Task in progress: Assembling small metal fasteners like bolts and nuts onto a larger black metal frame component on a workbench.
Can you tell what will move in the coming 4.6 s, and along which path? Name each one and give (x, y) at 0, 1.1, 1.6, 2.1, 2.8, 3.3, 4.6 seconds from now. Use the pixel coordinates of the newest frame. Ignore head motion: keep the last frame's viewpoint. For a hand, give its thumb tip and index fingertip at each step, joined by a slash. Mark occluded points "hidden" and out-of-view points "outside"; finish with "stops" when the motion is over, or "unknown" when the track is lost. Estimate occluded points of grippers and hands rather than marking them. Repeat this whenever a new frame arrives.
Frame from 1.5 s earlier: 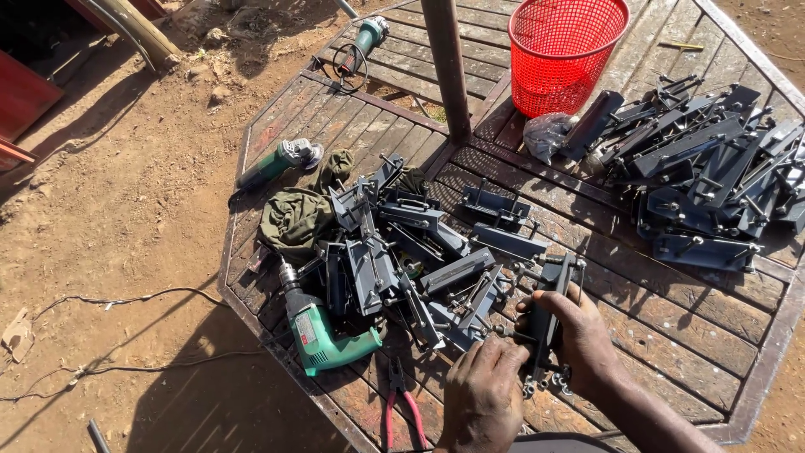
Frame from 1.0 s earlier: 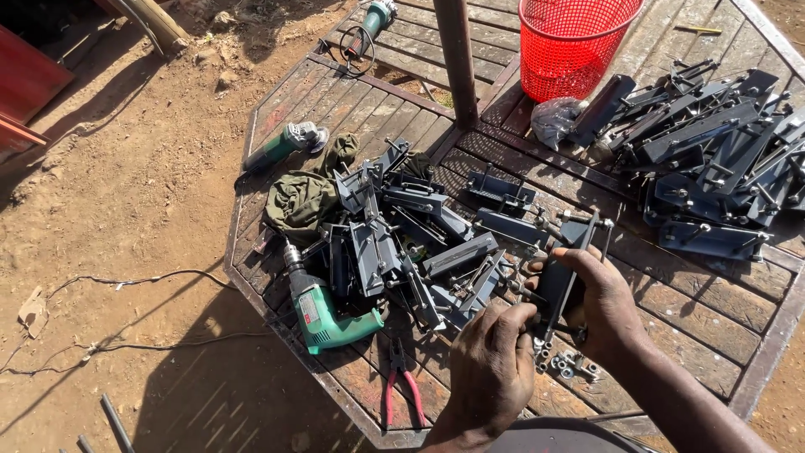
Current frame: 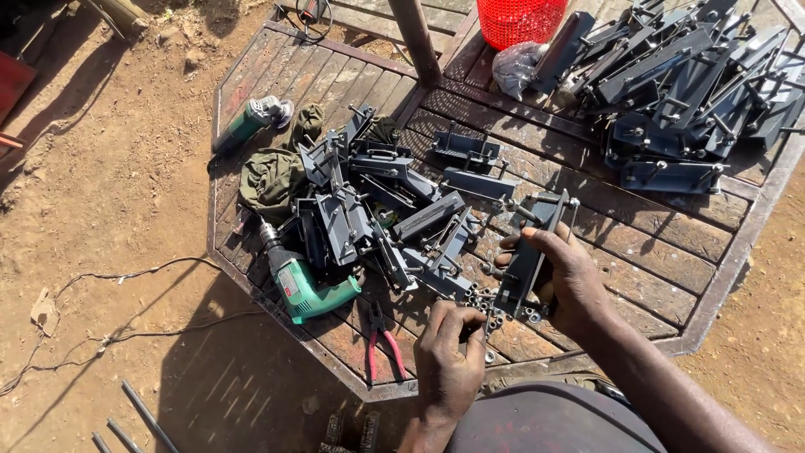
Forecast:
dark metal bracket with bolts: (528, 258) outside (662, 35) (657, 72) stops
dark metal bracket with handle and bolts: (317, 164) (317, 164) (317, 164) (317, 164) (302, 154) (301, 156) (477, 242)
left hand: (475, 324)/(482, 321) (456, 348)/(456, 346) (446, 348)/(446, 347) (417, 286)/(417, 282) (431, 291)/(433, 307) (390, 307)/(394, 317) (423, 287)/(410, 261)
right hand: (527, 228)/(529, 231) (683, 15)/outside unknown

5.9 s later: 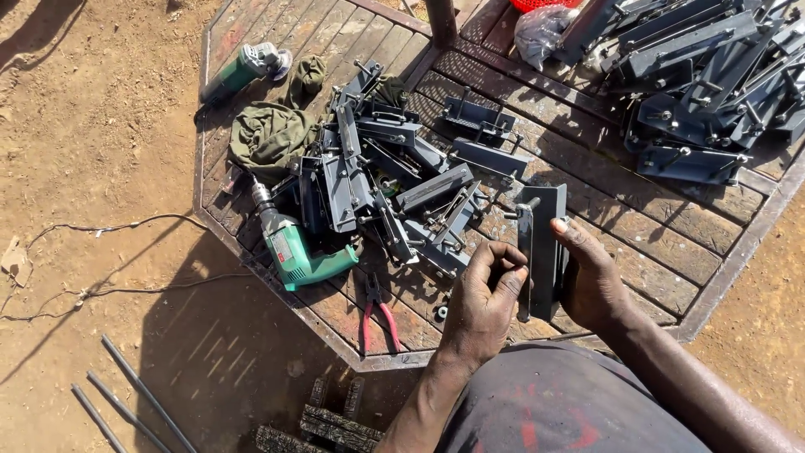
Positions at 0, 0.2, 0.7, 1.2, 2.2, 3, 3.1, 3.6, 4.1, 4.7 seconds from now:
dark metal bracket with handle and bolts: (542, 252) (539, 249) (585, 288) (658, 286) (644, 301) (519, 266) (518, 266) (532, 268) (514, 284) (533, 282)
left hand: (517, 266)/(521, 264) (538, 272)/(523, 255) (570, 312)/(575, 299) (528, 270)/(526, 252) (522, 264)/(520, 251) (490, 236)/(492, 234) (487, 237)/(487, 234) (496, 238)/(492, 237) (470, 263)/(470, 258) (504, 258)/(502, 239)
right hand: (550, 228)/(536, 226) (545, 226)/(535, 229) (567, 256)/(568, 271) (657, 260)/(652, 275) (635, 267)/(623, 272) (505, 241)/(508, 240) (499, 240)/(502, 239) (516, 244)/(511, 255) (491, 264)/(490, 271) (516, 256)/(513, 266)

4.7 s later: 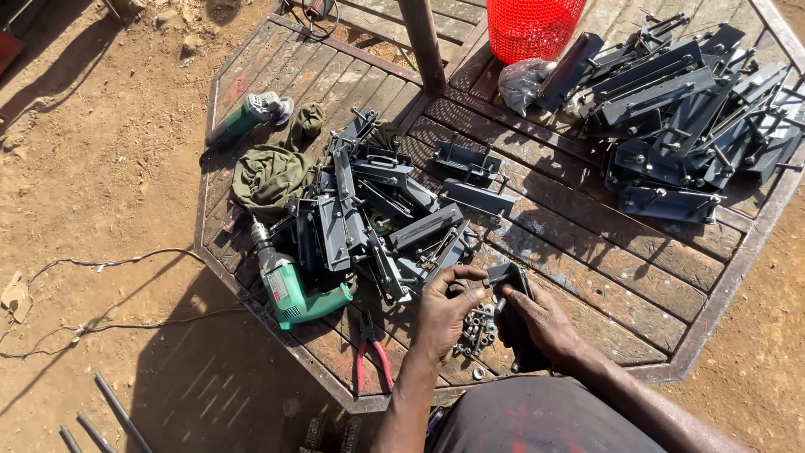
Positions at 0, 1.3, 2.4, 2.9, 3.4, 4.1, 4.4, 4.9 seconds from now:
dark metal bracket with handle and bolts: (516, 315) (516, 313) (518, 313) (519, 314) (514, 312) (518, 311) (517, 313) (536, 287)
left hand: (489, 291)/(486, 273) (480, 272)/(475, 275) (482, 273)/(487, 271) (481, 266)/(495, 279) (490, 275)/(489, 286) (492, 281)/(492, 272) (489, 281)/(494, 272) (464, 307)/(466, 284)
right hand: (500, 289)/(499, 299) (501, 289)/(497, 298) (505, 289)/(498, 293) (501, 288)/(493, 290) (502, 293)/(496, 293) (505, 292)/(499, 293) (502, 291)/(495, 294) (535, 249)/(535, 268)

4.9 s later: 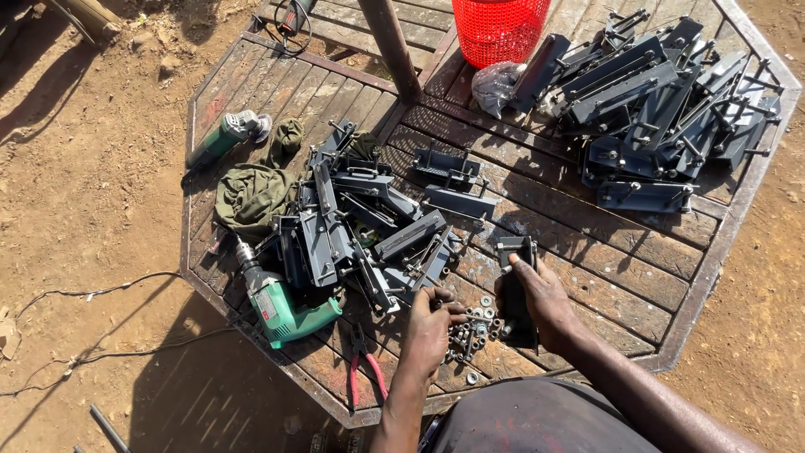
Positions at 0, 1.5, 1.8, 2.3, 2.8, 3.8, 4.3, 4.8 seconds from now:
dark metal bracket with handle and bolts: (517, 292) (528, 285) stops
left hand: (449, 317)/(449, 294) (505, 331)/(498, 316) (500, 317)/(503, 312) (504, 321)/(505, 305) (502, 324)/(501, 313) (502, 333)/(510, 317) (500, 329)/(507, 311) (504, 323)/(509, 316)
right hand: (513, 254)/(515, 273) (534, 246)/(532, 262) (537, 244)/(538, 262) (534, 241)/(532, 256) (530, 249)/(529, 263) (530, 247)/(521, 259) (530, 245)/(523, 259) (536, 244)/(518, 268)

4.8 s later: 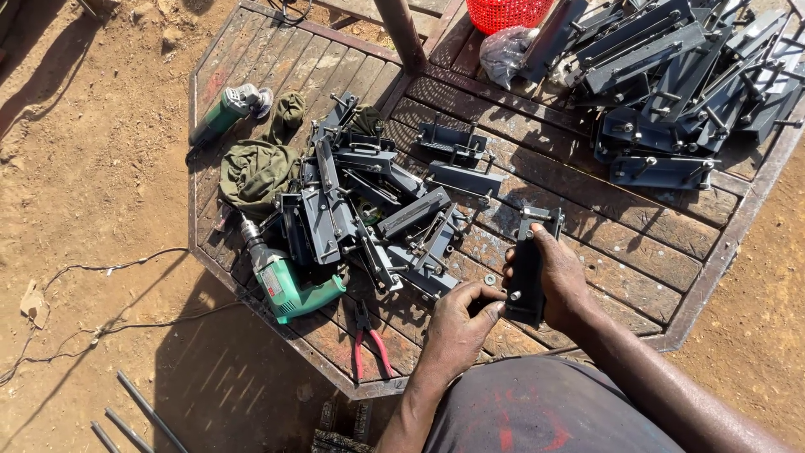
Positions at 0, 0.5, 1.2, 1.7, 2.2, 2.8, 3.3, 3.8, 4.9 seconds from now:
dark metal bracket with handle and bolts: (531, 266) (533, 269) (545, 273) (580, 248) (557, 228) (556, 226) (568, 234) (564, 246) (575, 255)
left hand: (500, 305)/(506, 298) (501, 312)/(512, 307) (522, 318)/(522, 304) (547, 300)/(556, 290) (516, 286)/(532, 274) (534, 270)/(521, 252) (543, 273)/(528, 265) (534, 306)/(541, 291) (553, 317)/(549, 294)
right hand: (536, 224)/(517, 249) (537, 228)/(519, 250) (550, 225)/(526, 256) (588, 199)/(560, 230) (567, 182)/(540, 211) (567, 181)/(543, 211) (576, 186)/(547, 224) (570, 198)/(541, 237) (585, 206)/(559, 241)

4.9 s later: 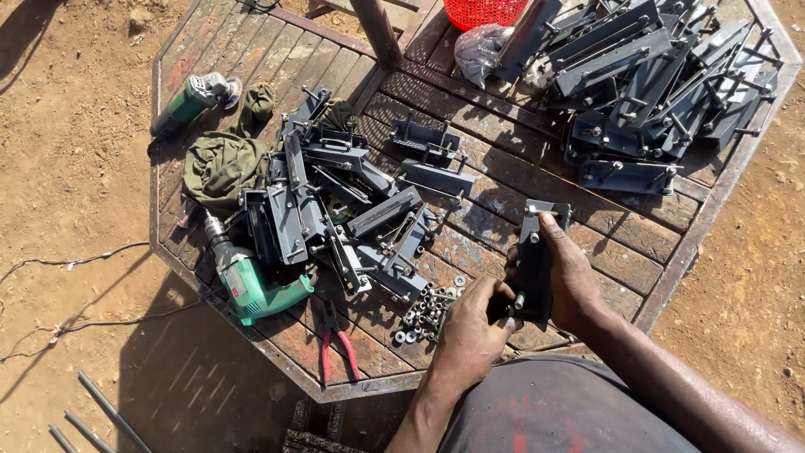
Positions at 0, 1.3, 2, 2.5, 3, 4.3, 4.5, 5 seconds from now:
dark metal bracket with handle and bolts: (536, 262) (546, 272) (524, 274) (493, 281) (455, 270) (418, 326) (392, 343) (409, 304)
left hand: (514, 323)/(510, 300) (532, 326)/(511, 307) (505, 320)/(498, 320) (469, 330)/(470, 314) (383, 325)/(380, 317) (399, 342)/(393, 340) (372, 334)/(360, 321) (389, 287)/(386, 280)
right hand: (547, 212)/(522, 247) (553, 223)/(528, 259) (530, 231)/(505, 255) (490, 239)/(474, 259) (441, 241)/(449, 251) (389, 303)/(411, 314) (359, 325)/(384, 330) (371, 287)/(397, 283)

